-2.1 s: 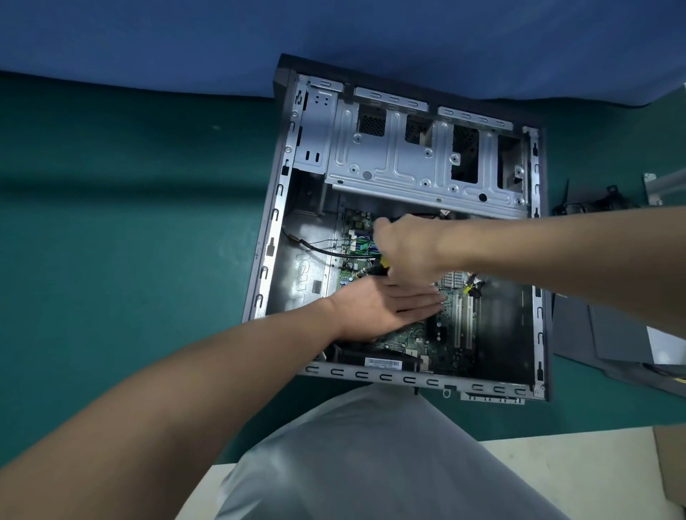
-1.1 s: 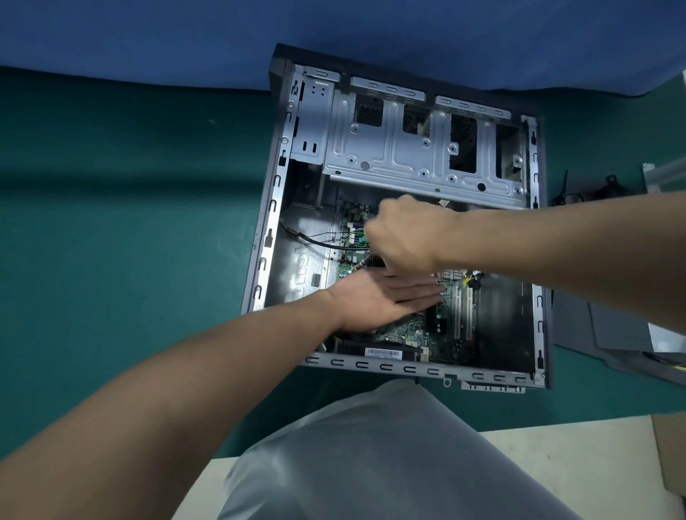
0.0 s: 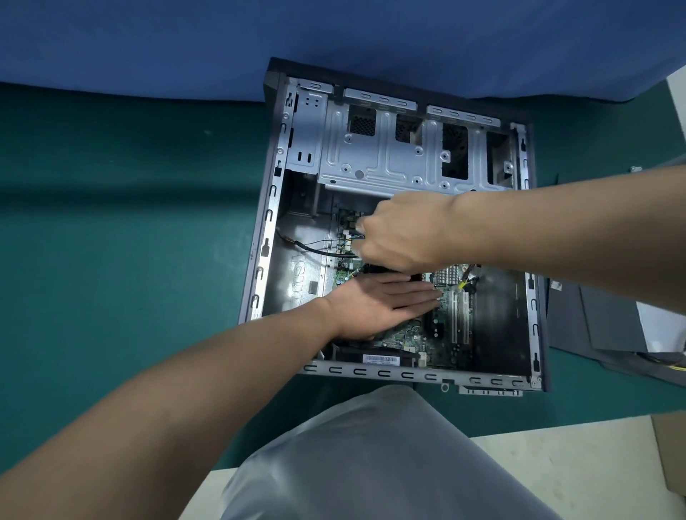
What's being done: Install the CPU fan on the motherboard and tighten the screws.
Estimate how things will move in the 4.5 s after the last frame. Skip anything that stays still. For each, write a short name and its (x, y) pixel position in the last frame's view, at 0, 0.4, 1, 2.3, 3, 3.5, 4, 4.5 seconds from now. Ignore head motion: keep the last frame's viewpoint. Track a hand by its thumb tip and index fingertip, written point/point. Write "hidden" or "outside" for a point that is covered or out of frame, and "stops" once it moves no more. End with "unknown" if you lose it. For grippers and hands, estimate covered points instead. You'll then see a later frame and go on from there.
yellow-handled screwdriver: hidden hidden (384, 256) hidden hidden hidden (463, 232) (414, 282)
left hand: (393, 303)/(434, 294) (395, 305)/(436, 297) (398, 306)/(440, 301) (397, 302)/(433, 296) (393, 302)/(436, 294) (405, 322)/(431, 294) (409, 259)/(401, 248) (398, 263)/(396, 261)
right hand: (371, 250)/(375, 241) (372, 231)/(380, 238) (382, 238)/(391, 252) (382, 249)/(388, 249) (376, 251)/(383, 249) (369, 235)/(378, 237) (436, 225)/(458, 244) (390, 278)/(411, 281)

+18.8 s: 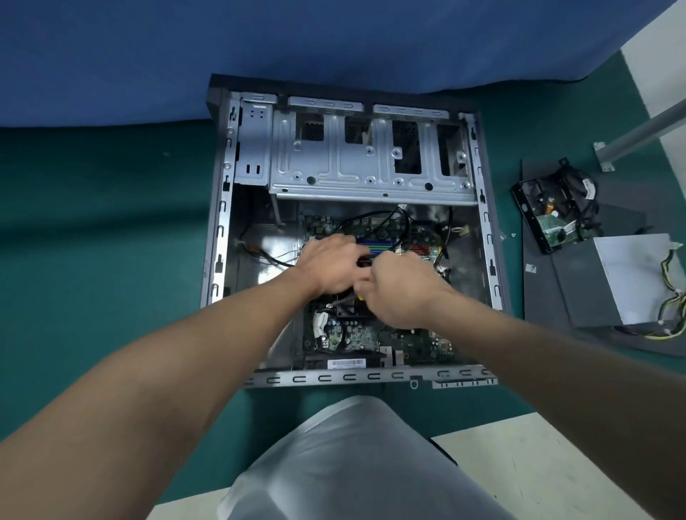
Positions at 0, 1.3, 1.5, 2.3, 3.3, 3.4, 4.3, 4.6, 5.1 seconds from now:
yellow-handled screwdriver: (360, 295) (512, 283) (533, 300) stops
left hand: (379, 271)/(361, 257) (380, 257)/(366, 247) (406, 285)/(392, 247) (378, 336)/(399, 337) (358, 302)/(369, 263) stops
right hand: (361, 278)/(375, 291) (478, 285)/(482, 286) (496, 261)/(496, 259) (416, 345)/(387, 326) (411, 325)/(398, 333) (409, 328)/(398, 335) (409, 330)/(398, 336) (396, 335)/(396, 332) (409, 333)/(406, 341)

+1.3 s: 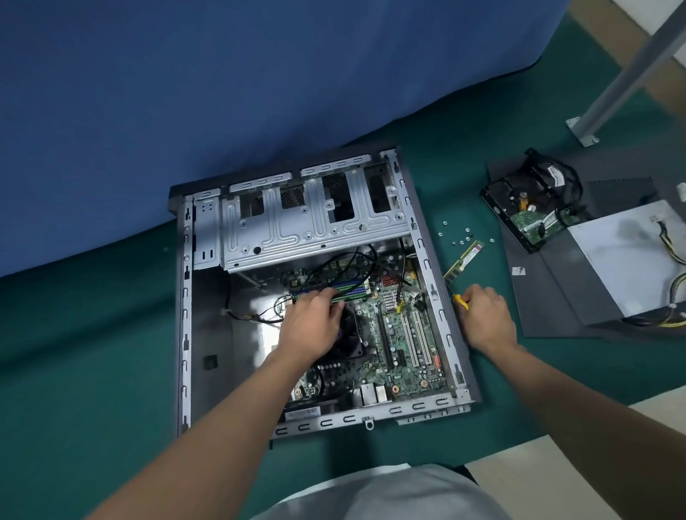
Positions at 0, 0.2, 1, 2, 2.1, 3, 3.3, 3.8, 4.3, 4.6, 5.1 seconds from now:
yellow-handled screwdriver: (461, 302) (459, 320) stops
CPU fan cable with connector: hidden hidden (375, 374) (377, 365) (379, 364) (380, 364) (375, 364) (381, 367) (379, 366) (377, 366) (379, 355)
left hand: (341, 299)/(333, 290) (365, 322)/(349, 287) (353, 375)/(376, 372) (330, 346)/(335, 305) stops
right hand: (460, 301)/(468, 301) (459, 277)/(463, 274) (391, 379)/(367, 362) (389, 358)/(373, 369) (389, 361)/(374, 371) (391, 362)/(377, 371) (378, 370)/(377, 366) (392, 365)/(388, 374) (388, 372)/(384, 374) (389, 365)/(381, 372) (385, 356)/(391, 357)

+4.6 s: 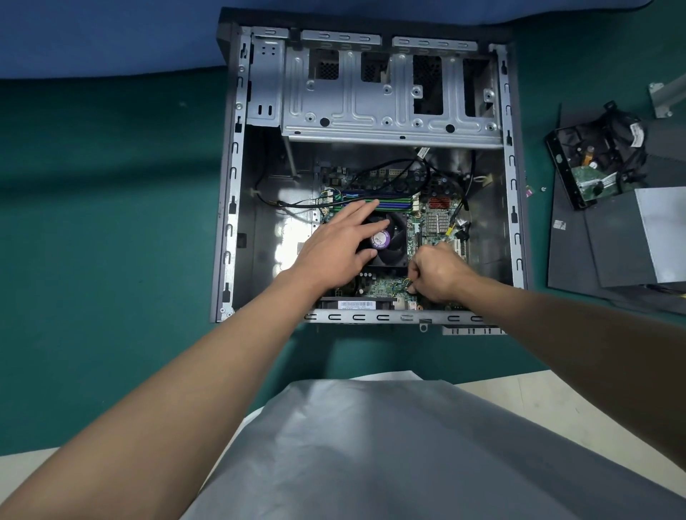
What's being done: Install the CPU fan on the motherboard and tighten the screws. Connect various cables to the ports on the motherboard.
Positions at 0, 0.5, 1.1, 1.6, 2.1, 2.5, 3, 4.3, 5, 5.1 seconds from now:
CPU fan cable with connector: (411, 283) (416, 273) (432, 225) (425, 209) (449, 175) (419, 178) (449, 149) (457, 146) (460, 147) (455, 157)
left hand: (375, 248)/(386, 213) (375, 251)/(386, 214) (420, 209)/(462, 165) (399, 201)/(385, 200) (451, 190)/(460, 157) (418, 157)/(427, 161) (439, 157)/(448, 178) (465, 120)/(472, 139) (473, 117)/(461, 152) (470, 140)/(444, 160)
right hand: (422, 285)/(415, 289) (421, 276)/(430, 276) (443, 212)/(438, 222) (449, 219)/(449, 222) (442, 222)/(450, 168) (419, 226)/(406, 192) (446, 158)/(458, 127) (465, 148)/(468, 127) (464, 139)/(463, 122) (501, 133)/(495, 121)

